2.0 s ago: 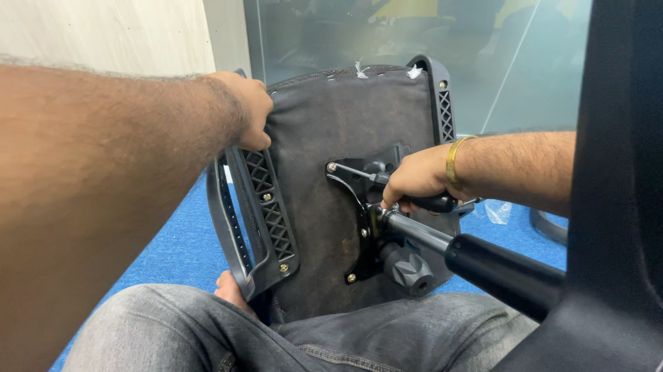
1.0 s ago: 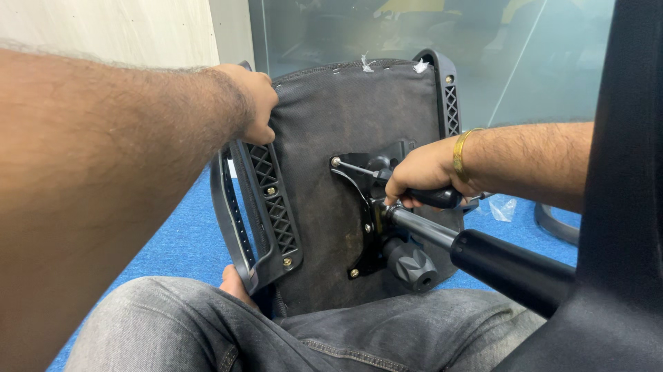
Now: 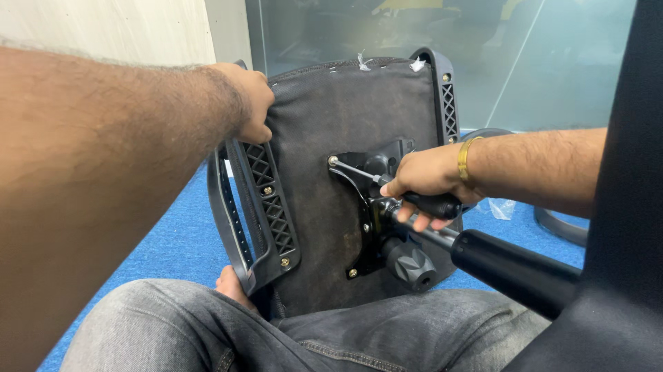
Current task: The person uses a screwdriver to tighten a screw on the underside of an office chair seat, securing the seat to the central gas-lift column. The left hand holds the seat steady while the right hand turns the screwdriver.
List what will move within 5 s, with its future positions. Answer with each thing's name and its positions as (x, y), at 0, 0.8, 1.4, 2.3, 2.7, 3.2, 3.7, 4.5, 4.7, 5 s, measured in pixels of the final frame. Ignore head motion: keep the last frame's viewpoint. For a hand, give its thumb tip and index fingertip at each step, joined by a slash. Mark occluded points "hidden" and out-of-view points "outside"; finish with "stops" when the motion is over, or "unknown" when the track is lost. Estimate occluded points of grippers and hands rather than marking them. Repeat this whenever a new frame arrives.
black-handled screwdriver: (397, 186) (398, 182) (398, 178) (395, 182) (399, 177) (398, 165) (398, 181) stops
right hand: (386, 187)/(399, 203) (389, 185)/(399, 194) (395, 180)/(401, 192) (384, 187)/(400, 202) (390, 184)/(415, 194) (398, 177)/(421, 182) (388, 181)/(405, 195) (378, 188)/(395, 204) (378, 187)/(396, 204) (379, 183)/(399, 199)

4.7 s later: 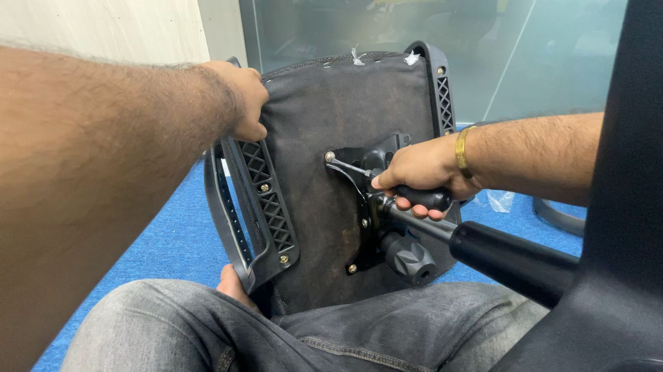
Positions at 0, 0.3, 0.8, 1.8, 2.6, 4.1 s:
black-handled screwdriver: (392, 181) (392, 179) (394, 158) (390, 165) (392, 173) (392, 173)
left hand: (253, 130)/(241, 110) (252, 131)/(241, 108) (251, 133)/(244, 110) (231, 141)/(225, 115) (231, 145)/(226, 117) (231, 152)/(230, 119)
right hand: (375, 182)/(393, 199) (376, 178)/(396, 194) (406, 173)/(422, 166) (389, 168)/(416, 173) (392, 178)/(406, 186) (386, 170)/(394, 189)

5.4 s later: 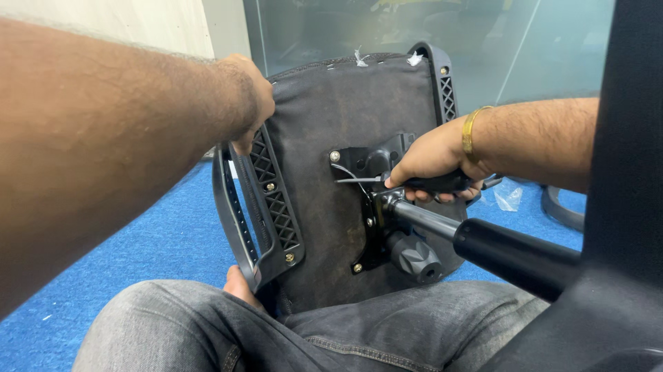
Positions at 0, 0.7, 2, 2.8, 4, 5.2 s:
black-handled screwdriver: (403, 182) (404, 182) (409, 189) (410, 185) (403, 166) (398, 173)
left hand: (235, 154)/(231, 127) (319, 148)/(332, 152) (344, 181)/(353, 174) (334, 159)/(343, 146) (277, 104)/(249, 64) (288, 117)/(266, 72)
right hand: (386, 186)/(412, 196) (386, 189)/(412, 198) (394, 198)/(422, 202) (396, 193)/(423, 199) (392, 164)/(412, 178) (387, 172)/(404, 189)

